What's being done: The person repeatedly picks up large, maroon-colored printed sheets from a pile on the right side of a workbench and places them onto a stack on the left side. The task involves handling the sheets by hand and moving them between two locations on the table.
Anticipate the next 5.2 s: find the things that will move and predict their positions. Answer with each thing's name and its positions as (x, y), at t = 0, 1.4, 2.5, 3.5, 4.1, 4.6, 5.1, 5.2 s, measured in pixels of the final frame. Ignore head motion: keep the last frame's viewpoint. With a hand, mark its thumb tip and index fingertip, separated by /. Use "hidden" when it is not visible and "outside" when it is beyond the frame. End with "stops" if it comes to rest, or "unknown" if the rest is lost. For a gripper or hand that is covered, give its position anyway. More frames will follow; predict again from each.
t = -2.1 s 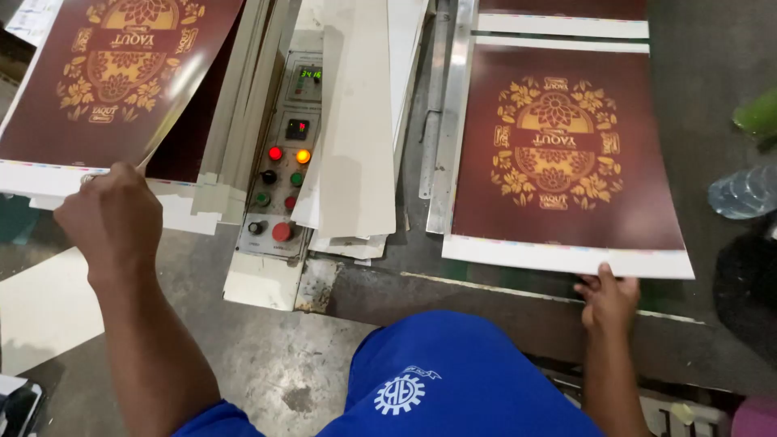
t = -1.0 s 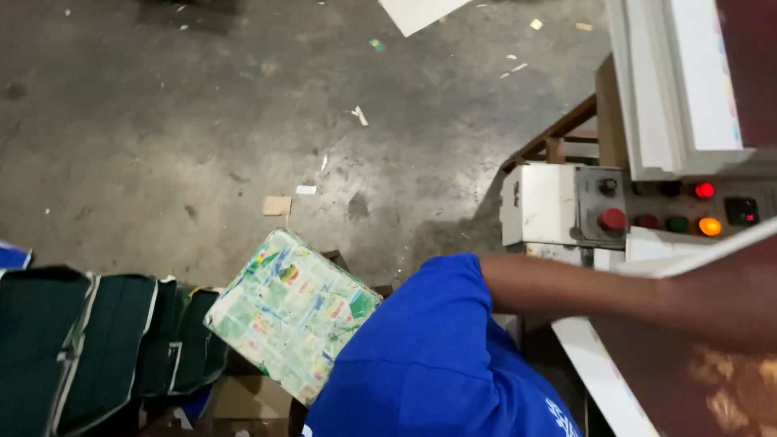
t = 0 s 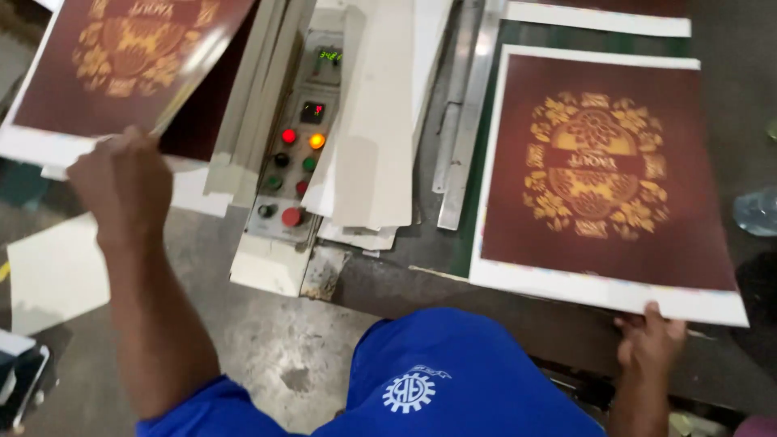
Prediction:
maroon printed sheet: (595, 166) (547, 52) (547, 52) hidden hidden hidden hidden hidden
maroon printed sheet: (134, 36) (456, 182) (540, 63) (540, 63) (540, 63) hidden hidden hidden
maroon printed sheet: hidden (131, 97) (148, 97) (434, 177) (555, 200) (549, 143) (554, 101) (554, 101)
maroon printed sheet: hidden hidden hidden (132, 91) (150, 89) (144, 110) (295, 170) (330, 170)
left hand: (149, 136)/(145, 160) (304, 215)/(294, 208) (144, 223)/(145, 243) (322, 218)/(319, 217) (191, 226)/(165, 240) (167, 209)/(159, 233) (447, 249)/(432, 257) (485, 256)/(468, 260)
right hand: (650, 302)/(664, 291) (543, 297)/(543, 290) (583, 266)/(588, 257) (539, 286)/(539, 280) (628, 329)/(638, 320) (602, 245)/(605, 237) (460, 296)/(455, 280) (444, 311)/(438, 300)

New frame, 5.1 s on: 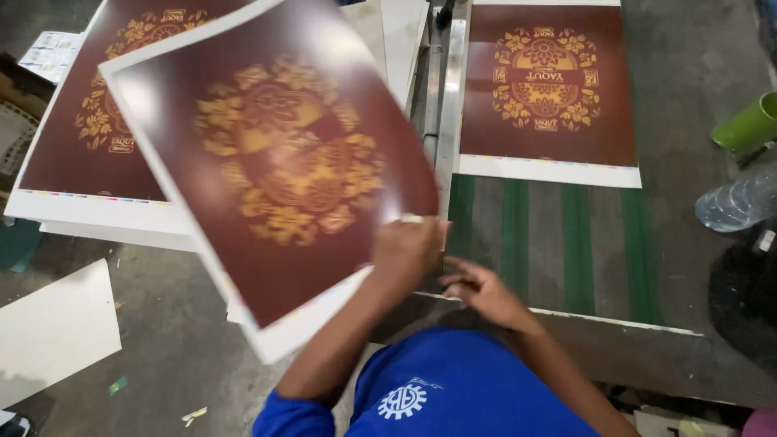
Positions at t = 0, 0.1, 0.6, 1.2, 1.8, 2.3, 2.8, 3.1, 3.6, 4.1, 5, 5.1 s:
maroon printed sheet: (289, 148) (324, 148) (469, 159) (554, 166) (533, 35) (533, 35) (533, 35) (533, 35) (533, 35) (533, 35) hidden hidden
maroon printed sheet: (103, 103) (103, 103) (103, 103) (162, 72) (188, 109) (300, 168) (502, 181) (550, 185) (559, 149) (555, 2) stops
maroon printed sheet: hidden hidden hidden hidden (63, 114) (63, 114) (63, 114) (117, 85) (194, 131) (520, 264) (563, 183) (566, 183)
left hand: (444, 227)/(429, 236) (482, 233)/(465, 239) (315, 183)/(310, 178) (197, 204)/(180, 207) (240, 207)/(238, 222) (455, 247)/(443, 246) (219, 193)/(166, 188) (201, 205)/(176, 219) (185, 203)/(182, 222) (490, 274)/(485, 276) (234, 196)/(178, 191) (223, 196)/(173, 191)
right hand: (461, 279)/(457, 263) (446, 294)/(440, 284) (551, 281)/(551, 275) (609, 293)/(614, 286) (554, 259)/(558, 248) (446, 277)/(442, 267) (587, 304)/(591, 300) (624, 310)/(630, 301) (592, 243)/(591, 235) (482, 311)/(473, 283) (612, 309)/(618, 298) (615, 308)/(620, 298)

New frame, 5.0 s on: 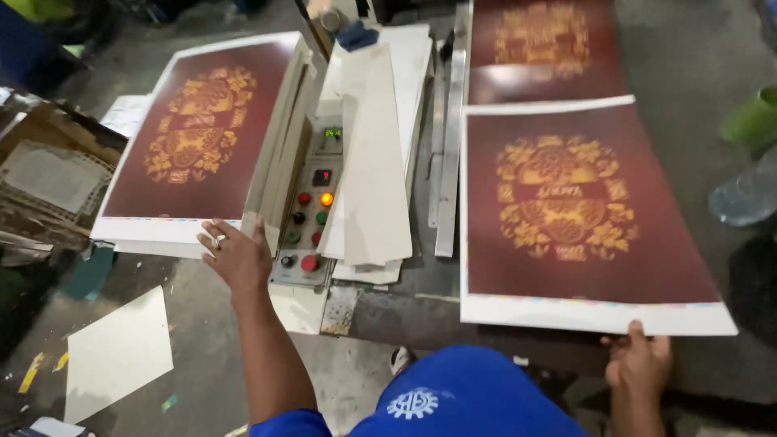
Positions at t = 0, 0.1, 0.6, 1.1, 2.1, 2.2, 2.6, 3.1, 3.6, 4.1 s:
maroon printed sheet: (565, 194) (568, 194) (541, 163) (533, 38) (533, 38) (533, 38) (533, 38) (533, 38) hidden hidden
maroon printed sheet: (200, 121) (200, 121) (195, 125) (244, 144) (558, 196) (564, 198) (555, 170) (540, 63) stops
maroon printed sheet: hidden hidden hidden (199, 110) (199, 110) (199, 110) (201, 118) (281, 155) (399, 178) (542, 190)
left hand: (260, 219)/(212, 216) (251, 219)/(208, 216) (226, 226)/(216, 233) (333, 226)/(336, 226) (250, 227)/(213, 227) (246, 233)/(217, 240) (194, 218)/(191, 237) (381, 231)/(376, 234) (481, 259)/(473, 246) (258, 220)/(223, 213)
right hand: (634, 321)/(640, 309) (637, 319)/(642, 309) (606, 266)/(610, 259) (515, 271)/(515, 257) (644, 334)/(650, 320) (653, 337)/(658, 325) (620, 294)/(626, 286) (556, 269)/(558, 259) (495, 289)/(490, 289) (625, 319)/(631, 311)

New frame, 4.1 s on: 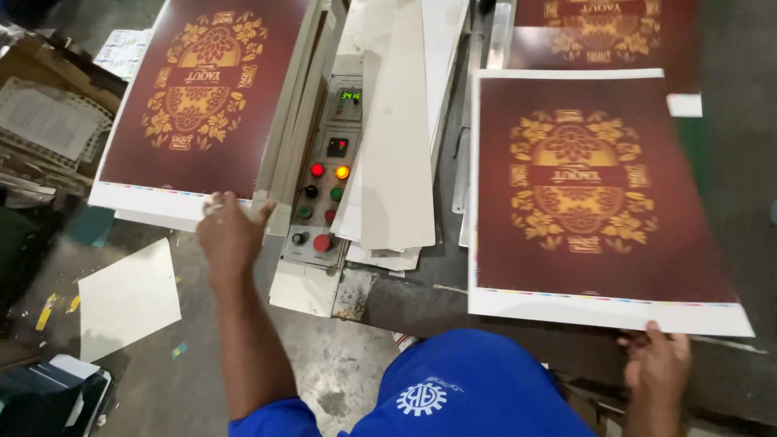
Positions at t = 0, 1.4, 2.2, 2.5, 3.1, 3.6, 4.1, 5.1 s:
maroon printed sheet: (577, 180) (609, 58) (609, 58) (609, 58) hidden hidden hidden hidden
maroon printed sheet: (203, 76) (403, 190) (618, 189) (625, 197) (654, 120) stops
maroon printed sheet: hidden (205, 81) (205, 81) (209, 86) (195, 89) (355, 164) (512, 165) (595, 132)
left hand: (267, 200)/(230, 191) (525, 262)/(507, 261) (260, 213)/(218, 203) (247, 216)/(224, 225) (204, 197)/(202, 213) (511, 256)/(490, 262) (330, 205)/(326, 197) (203, 207)/(203, 215)
right hand: (649, 321)/(657, 313) (484, 303)/(481, 285) (681, 338)/(689, 330) (677, 344)/(686, 338) (643, 265)/(648, 255) (478, 298)/(475, 274) (592, 296)/(594, 286) (640, 254)/(645, 243)

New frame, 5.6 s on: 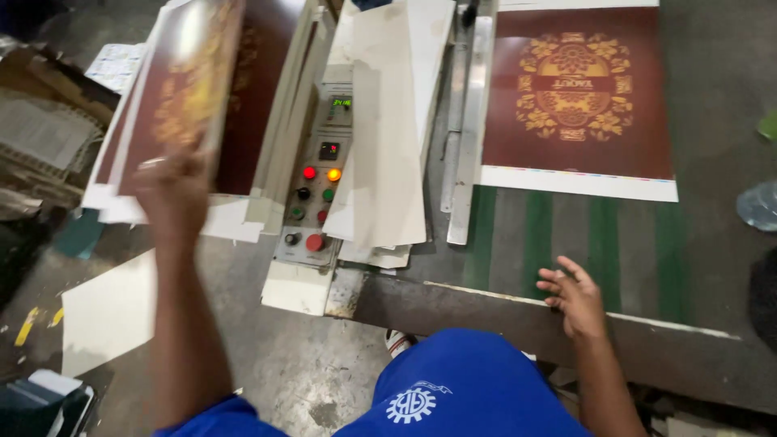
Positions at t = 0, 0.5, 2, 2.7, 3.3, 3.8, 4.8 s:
maroon printed sheet: (188, 85) (335, 158) (573, 88) (618, 13) (618, 13) (618, 13) hidden
maroon printed sheet: hidden (167, 89) (186, 87) (194, 99) (283, 117) (577, 93) outside
maroon printed sheet: hidden hidden hidden hidden (151, 144) (151, 144) (269, 120)
left hand: (203, 165)/(210, 149) (476, 259)/(461, 252) (211, 197)/(207, 213) (263, 217)/(246, 213) (370, 207)/(367, 201) (364, 210)/(334, 176) (380, 218)/(382, 203)
right hand: (559, 273)/(560, 258) (467, 275)/(465, 264) (623, 202)/(629, 194) (524, 255)/(518, 242) (447, 259)/(437, 234) (616, 231)/(618, 222) (532, 184)/(524, 173)

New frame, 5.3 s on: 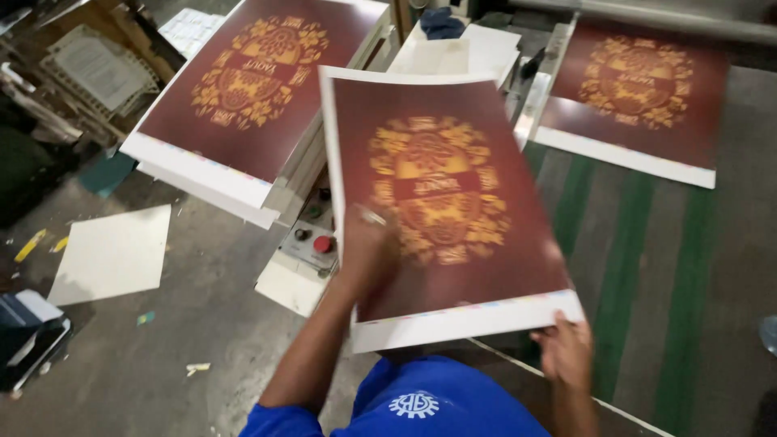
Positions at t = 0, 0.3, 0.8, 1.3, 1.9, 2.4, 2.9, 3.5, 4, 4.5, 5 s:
maroon printed sheet: (437, 188) (542, 212) (657, 208) (767, 72) (767, 72) (767, 72) (767, 72) (767, 72) hidden hidden hidden
maroon printed sheet: (257, 70) (257, 70) (310, 69) (389, 107) (468, 184) (640, 240) (650, 207) (770, 135) stops
maroon printed sheet: hidden hidden hidden (270, 68) (270, 68) (270, 68) (279, 74) (349, 156) (497, 212) (637, 278) (620, 201)
left hand: (390, 226)/(378, 214) (280, 179)/(234, 164) (237, 168)/(231, 180) (325, 201)/(317, 216) (514, 294)/(506, 266) (281, 186)/(244, 181) (241, 170)/(236, 182) (439, 249)/(431, 255) (363, 203)/(355, 196) (271, 176)/(246, 175) (261, 175)/(245, 190)
right hand: (558, 312)/(558, 301) (640, 367)/(641, 361) (691, 367)/(699, 357) (671, 284)/(667, 286) (505, 313)/(507, 302) (661, 390)/(671, 381) (633, 320)/(641, 314) (496, 311)/(496, 288) (567, 349)/(566, 344) outside (638, 310)/(639, 303)

